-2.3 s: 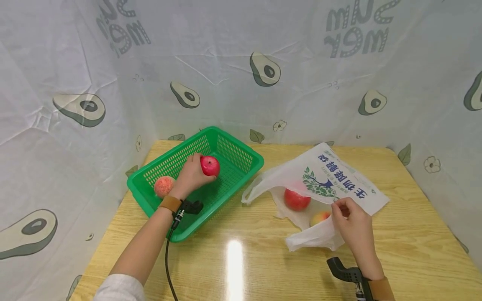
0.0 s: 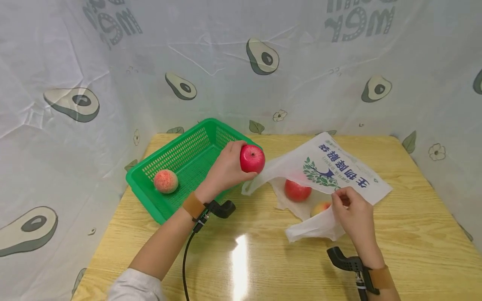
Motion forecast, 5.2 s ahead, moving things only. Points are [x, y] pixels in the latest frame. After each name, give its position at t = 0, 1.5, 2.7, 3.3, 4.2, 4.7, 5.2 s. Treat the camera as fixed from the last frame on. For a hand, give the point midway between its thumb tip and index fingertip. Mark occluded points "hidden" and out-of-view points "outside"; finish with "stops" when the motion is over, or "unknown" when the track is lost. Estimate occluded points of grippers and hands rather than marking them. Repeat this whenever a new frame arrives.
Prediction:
red apple: [252, 159] [294, 202] [306, 207] stops
left hand: [255, 161] [299, 203] [310, 207] [309, 207] [269, 188] [252, 179] [232, 174]

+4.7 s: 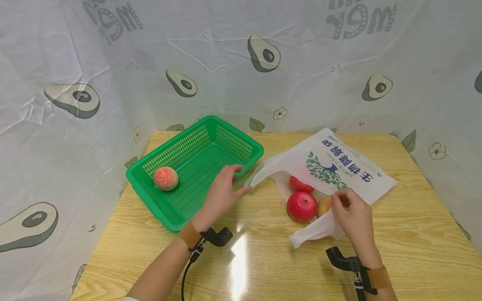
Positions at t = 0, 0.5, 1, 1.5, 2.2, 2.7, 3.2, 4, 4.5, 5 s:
pink and cream peach: [166, 178] [166, 178] [167, 178] [169, 179] [171, 179] [173, 179] [190, 163] [221, 165] [240, 169] [264, 180]
left hand: [252, 178] [232, 172] [191, 154] [178, 158] [175, 175] [179, 175] [195, 161] [225, 162] [245, 169] [269, 179]

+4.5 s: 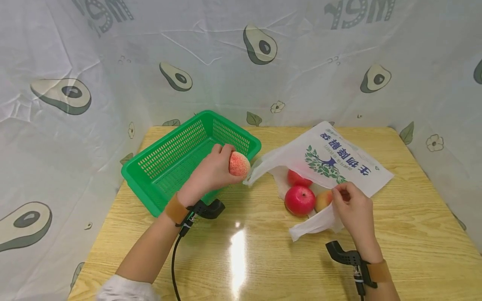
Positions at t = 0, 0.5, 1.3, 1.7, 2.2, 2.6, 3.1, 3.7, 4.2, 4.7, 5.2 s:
pink and cream peach: [238, 166] [263, 176] [277, 184] [279, 177] [281, 170] stops
left hand: [243, 165] [268, 175] [284, 184] [285, 175] [286, 168] [285, 168] [282, 168] [268, 177] [262, 178] [258, 180] [255, 182]

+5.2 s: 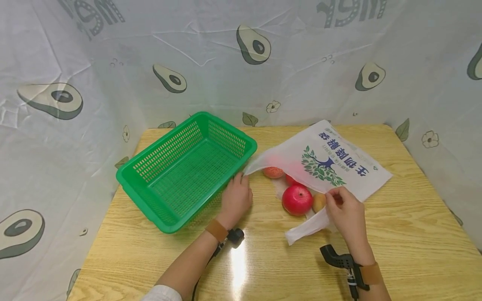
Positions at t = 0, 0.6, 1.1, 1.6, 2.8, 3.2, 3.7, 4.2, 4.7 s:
right hand: [332, 195] [331, 196] [328, 207] [309, 221] [294, 248] [292, 243] [290, 237] [293, 234] [298, 231]

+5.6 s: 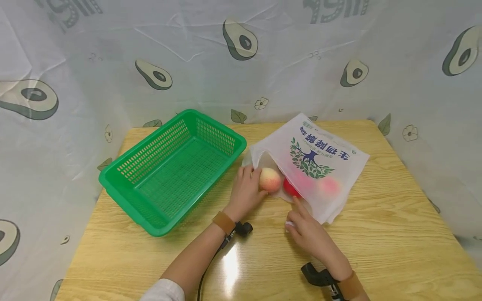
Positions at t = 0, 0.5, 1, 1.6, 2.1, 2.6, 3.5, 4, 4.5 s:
pink and cream peach: [270, 181] [267, 169] [264, 167] [263, 176] [263, 176] [263, 176] [266, 183] [264, 168] [263, 165]
left hand: [268, 180] [266, 175] [262, 177] [250, 177] [251, 166] [253, 165] [269, 185] [270, 169] [268, 167]
right hand: [292, 226] [293, 228] [292, 227] [296, 223] [304, 212] [304, 211] [302, 216] [300, 221] [299, 224]

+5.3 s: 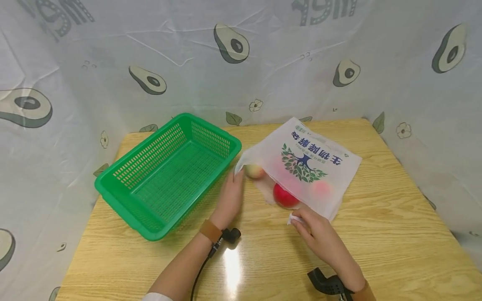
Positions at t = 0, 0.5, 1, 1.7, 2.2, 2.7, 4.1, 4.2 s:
red apple: [286, 193] [286, 193] [286, 193] [289, 192] [284, 194] [284, 194] [293, 183] [294, 183]
pink and cream peach: [255, 169] [255, 169] [260, 168] [260, 169] [257, 169] [252, 173] [244, 172] [244, 172]
white plastic bag with tree print: [302, 165] [302, 165] [303, 164] [301, 166] [297, 169] [290, 170] [282, 172] [283, 172]
right hand: [296, 221] [301, 215] [308, 205] [314, 200] [319, 196] [328, 192] [355, 182] [357, 183]

